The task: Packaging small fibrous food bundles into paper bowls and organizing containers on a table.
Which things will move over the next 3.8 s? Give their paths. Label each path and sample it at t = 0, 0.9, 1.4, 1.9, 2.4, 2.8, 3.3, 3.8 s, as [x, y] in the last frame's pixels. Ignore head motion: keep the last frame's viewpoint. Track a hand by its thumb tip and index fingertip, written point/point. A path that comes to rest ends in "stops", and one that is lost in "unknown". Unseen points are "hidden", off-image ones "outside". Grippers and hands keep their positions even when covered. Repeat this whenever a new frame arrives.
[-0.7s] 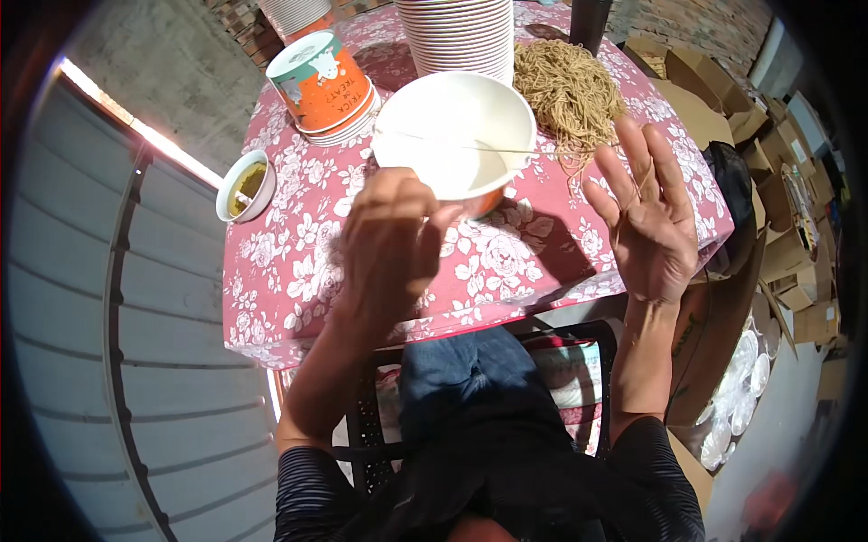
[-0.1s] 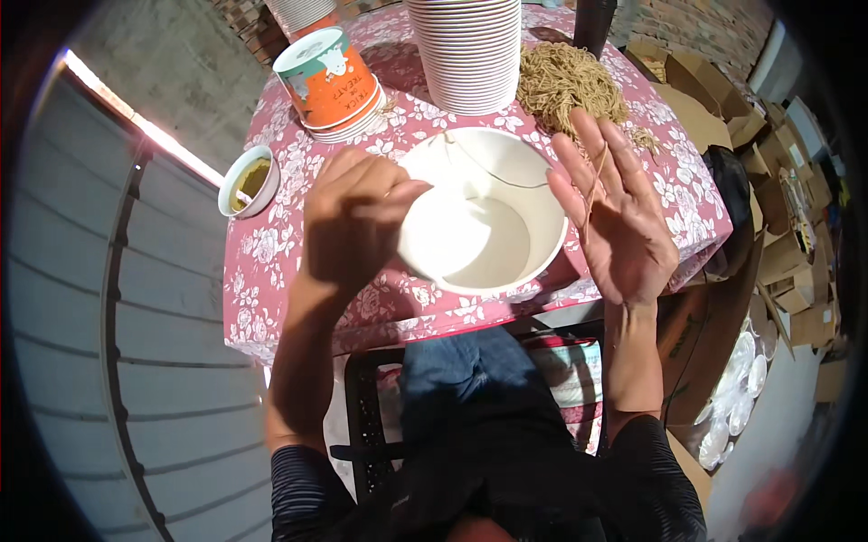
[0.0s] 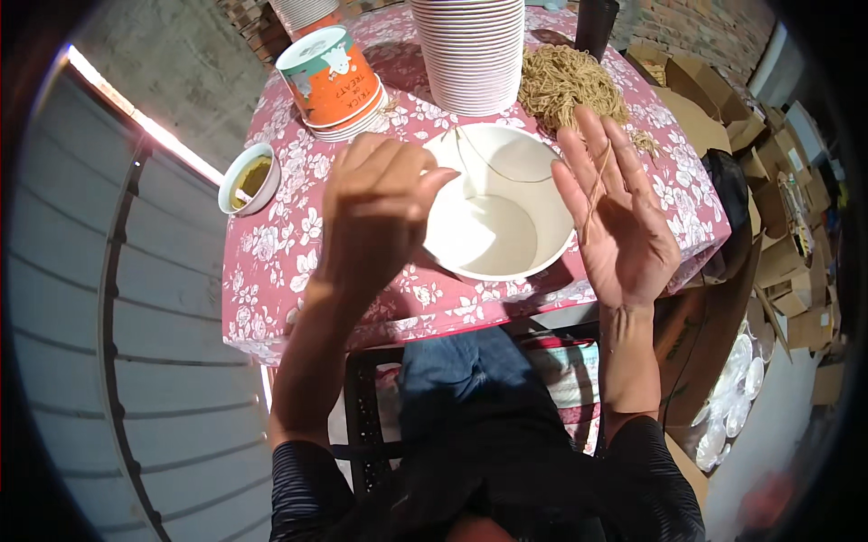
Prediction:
white paper bucket with orange exterior: [495, 201] [493, 183] [493, 183] [490, 186] [471, 170] stops
strand of tan twine: [548, 179] [567, 173] [565, 177] [558, 177] [544, 158] [543, 162] [546, 169] [547, 174]
left hand: [440, 175]/[430, 179] [536, 212]/[536, 199] [531, 245]/[529, 220] [506, 265]/[518, 231] [498, 242]/[498, 207] [501, 236]/[499, 197] [500, 241]/[501, 201] [497, 249]/[507, 196]
right hand: [646, 190]/[604, 117] [634, 188]/[620, 163] [558, 245]/[553, 230] [540, 264]/[544, 253] [530, 248]/[536, 240] stops

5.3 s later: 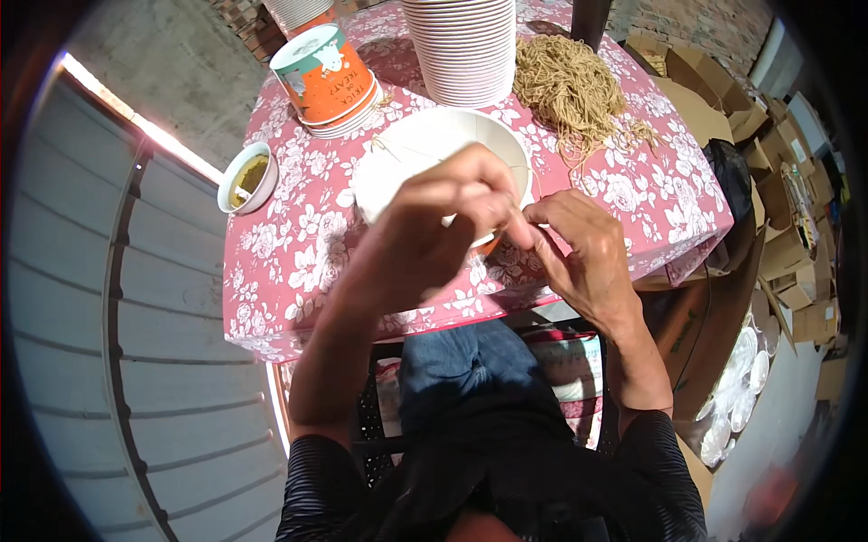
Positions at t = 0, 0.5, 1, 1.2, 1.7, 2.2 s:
white paper bucket with orange exterior: [442, 173] [464, 172] [454, 166] [469, 171] stops
strand of tan twine: [526, 168] [540, 176] [532, 162] [531, 154] stops
left hand: [504, 194]/[507, 202] [515, 201]/[515, 202] [515, 185]/[514, 192] [529, 205]/[531, 206] [528, 194]/[526, 202] [531, 197]/[531, 202]
right hand: [528, 229]/[533, 219] [554, 222]/[555, 208] [544, 203]/[554, 199] [543, 195]/[554, 192] [554, 219]/[552, 187] [545, 211]/[554, 194]

